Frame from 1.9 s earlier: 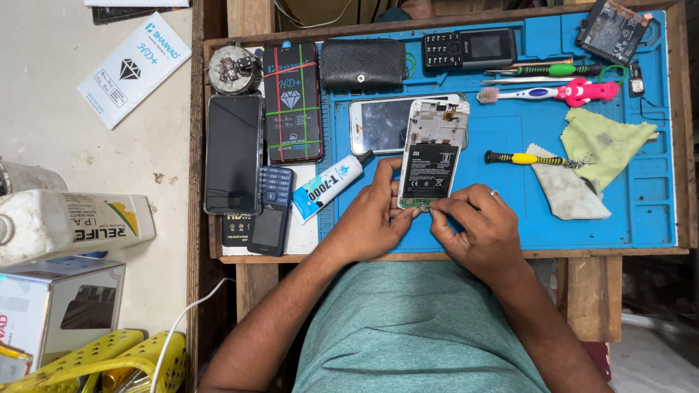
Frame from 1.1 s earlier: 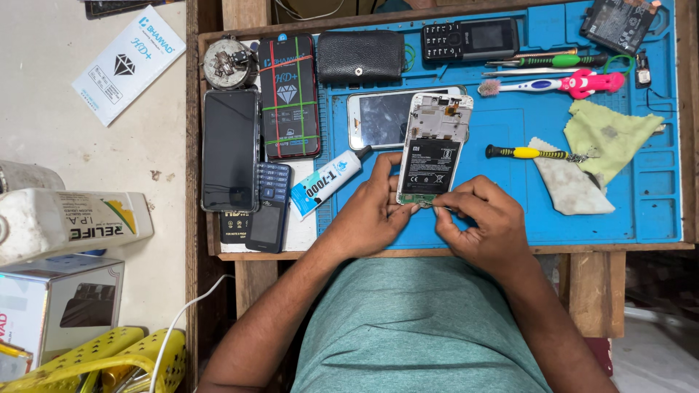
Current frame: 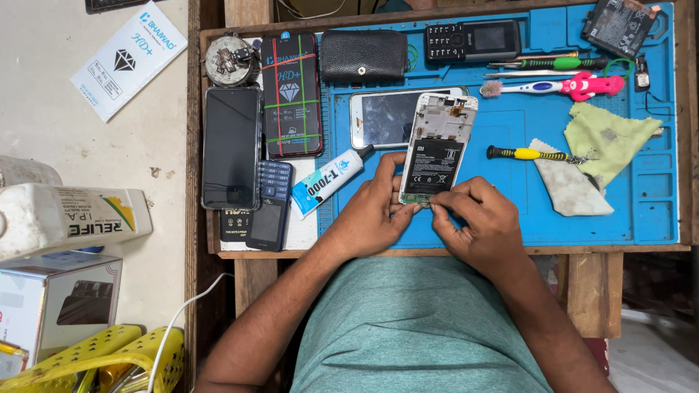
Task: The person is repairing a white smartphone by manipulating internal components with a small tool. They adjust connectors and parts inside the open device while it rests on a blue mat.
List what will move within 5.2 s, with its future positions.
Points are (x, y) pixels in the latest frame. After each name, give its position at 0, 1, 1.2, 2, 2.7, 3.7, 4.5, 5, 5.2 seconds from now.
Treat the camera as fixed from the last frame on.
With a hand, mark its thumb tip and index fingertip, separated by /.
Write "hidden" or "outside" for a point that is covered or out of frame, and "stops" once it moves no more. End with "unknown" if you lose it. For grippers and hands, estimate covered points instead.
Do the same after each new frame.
opened white smartphone with exposed battery: (438, 150) (437, 149) (438, 149) (440, 148) (439, 149) (426, 136) (445, 142) stops
left hand: (416, 205)/(412, 160) (416, 204)/(410, 161) (415, 204)/(411, 160) (418, 203)/(413, 161) (416, 203)/(413, 161) (412, 185)/(415, 136) (418, 202)/(419, 151) stops
right hand: (435, 207)/(436, 198) (432, 207)/(435, 198) (433, 207)/(435, 198) (434, 207)/(437, 197) (435, 205)/(438, 197) (437, 199)/(441, 190) (440, 203)/(443, 192) (446, 188)/(445, 181) (447, 187)/(446, 178)

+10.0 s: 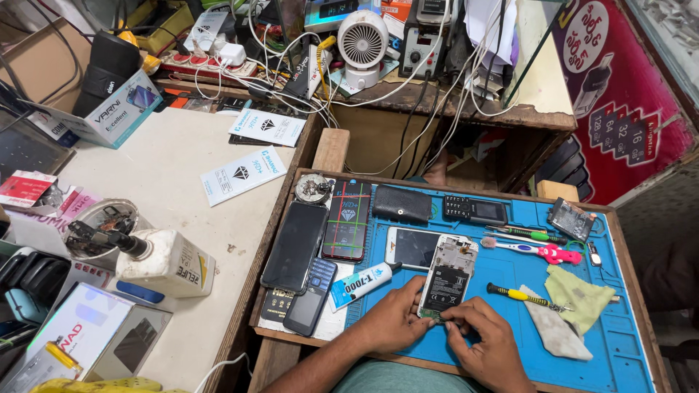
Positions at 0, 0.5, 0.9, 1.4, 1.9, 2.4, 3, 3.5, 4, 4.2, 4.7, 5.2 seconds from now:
opened white smartphone with exposed battery: (448, 278) (442, 274) (439, 277) (441, 274) (441, 275) (442, 274) (439, 274) (436, 275) (436, 274) (436, 275) (436, 282) (426, 279)
left hand: (431, 323)/(438, 287) (430, 317)/(434, 278) (431, 322)/(432, 276) (434, 321)/(435, 274) (432, 320)/(433, 278) (432, 318)/(433, 277) (432, 317)/(433, 275) (428, 320)/(433, 277) (428, 320)/(433, 276) (427, 321)/(431, 276) (431, 299)/(435, 281) (429, 295)/(430, 274)
right hand: (448, 328)/(446, 316) (453, 324)/(451, 312) (458, 325)/(458, 312) (463, 318)/(463, 307) (453, 323)/(453, 312) (460, 314)/(460, 306) (460, 310)/(460, 300) (464, 306)/(465, 297) (470, 303)/(471, 296) (476, 305)/(477, 296) (472, 309)/(477, 303) (501, 309)/(509, 305)

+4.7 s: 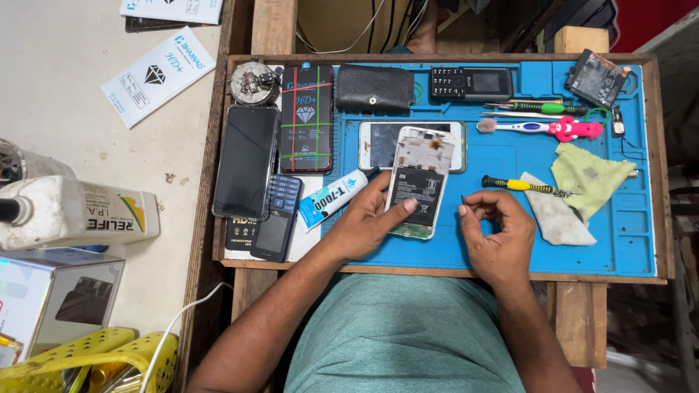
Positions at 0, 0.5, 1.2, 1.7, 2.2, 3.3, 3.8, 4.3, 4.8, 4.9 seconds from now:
opened white smartphone with exposed battery: (419, 183) (407, 181) (392, 197) (401, 206) (404, 214) (400, 196) (404, 197) (398, 196) (404, 201) (404, 206)
small thin white strip: hidden hidden hidden (611, 164) hidden (631, 121) stops
left hand: (414, 204)/(419, 181) (410, 202)/(412, 174) (389, 241)/(412, 177) (407, 244)/(411, 177) (403, 248)/(416, 185) (406, 232)/(399, 163) (410, 230)/(404, 162) (408, 231)/(402, 164) (413, 229)/(410, 173) (412, 231)/(410, 176)
right hand: (463, 207)/(469, 200) (498, 206)/(509, 201) (546, 215)/(543, 203) (608, 172)/(619, 148) (639, 135)/(640, 117) (508, 205)/(508, 189) (461, 239)/(457, 227) (458, 237)/(460, 224) (460, 244)/(462, 234) (462, 242)/(462, 227)

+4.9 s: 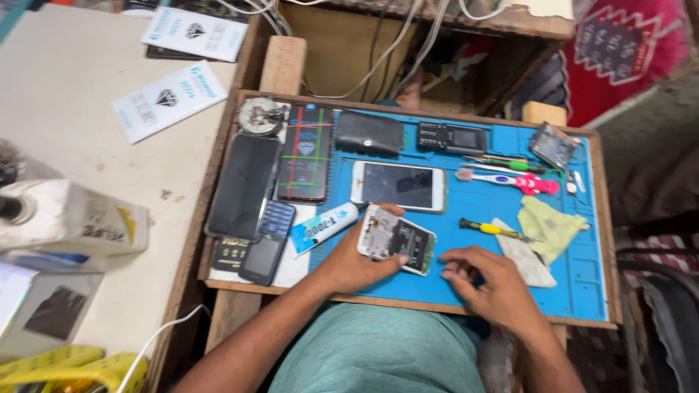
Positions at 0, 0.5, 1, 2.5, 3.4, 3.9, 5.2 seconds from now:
opened white smartphone with exposed battery: (396, 240) (396, 254) (396, 255) (395, 255) (394, 252) (390, 252) (394, 257)
left hand: (403, 264)/(403, 214) (406, 274)/(403, 230) (402, 275)/(402, 227) (396, 251)/(404, 235) (396, 252)/(403, 234) (393, 255)/(401, 235) (397, 260)/(406, 237)
right hand: (446, 278)/(446, 264) (465, 266)/(465, 255) (468, 257)/(476, 232) (442, 252)/(443, 246) (435, 255)/(438, 248) (432, 262)/(435, 254) (433, 265)/(432, 252)

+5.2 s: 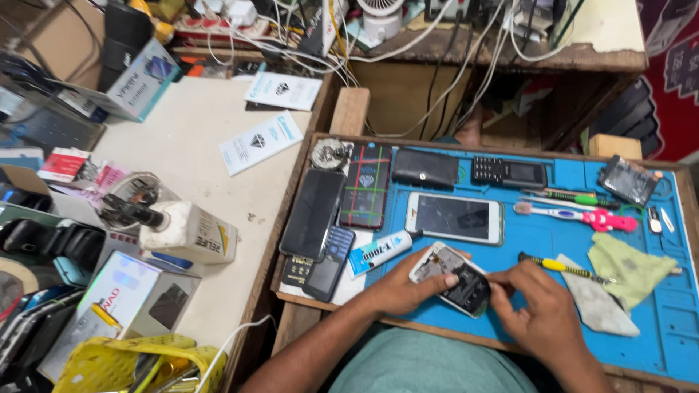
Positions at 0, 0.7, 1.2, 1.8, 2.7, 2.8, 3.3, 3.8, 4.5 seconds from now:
opened white smartphone with exposed battery: (451, 278) (450, 267) (451, 259) (451, 262) (452, 261) (450, 261) (453, 264) stops
left hand: (454, 280)/(464, 259) (445, 252)/(458, 242) (439, 248)/(452, 233) (442, 252)/(455, 236) (439, 247)/(447, 236) (439, 248)/(448, 237) (437, 247)/(450, 242) (446, 254)/(445, 244) (455, 264)/(442, 245)
right hand: (493, 288)/(491, 275) (492, 281)/(489, 273) (470, 300)/(470, 292) (470, 300)/(470, 292) (471, 306)/(470, 294) (471, 306)/(470, 294) (479, 306)/(475, 292) (475, 308)/(474, 291) (483, 308)/(473, 292)

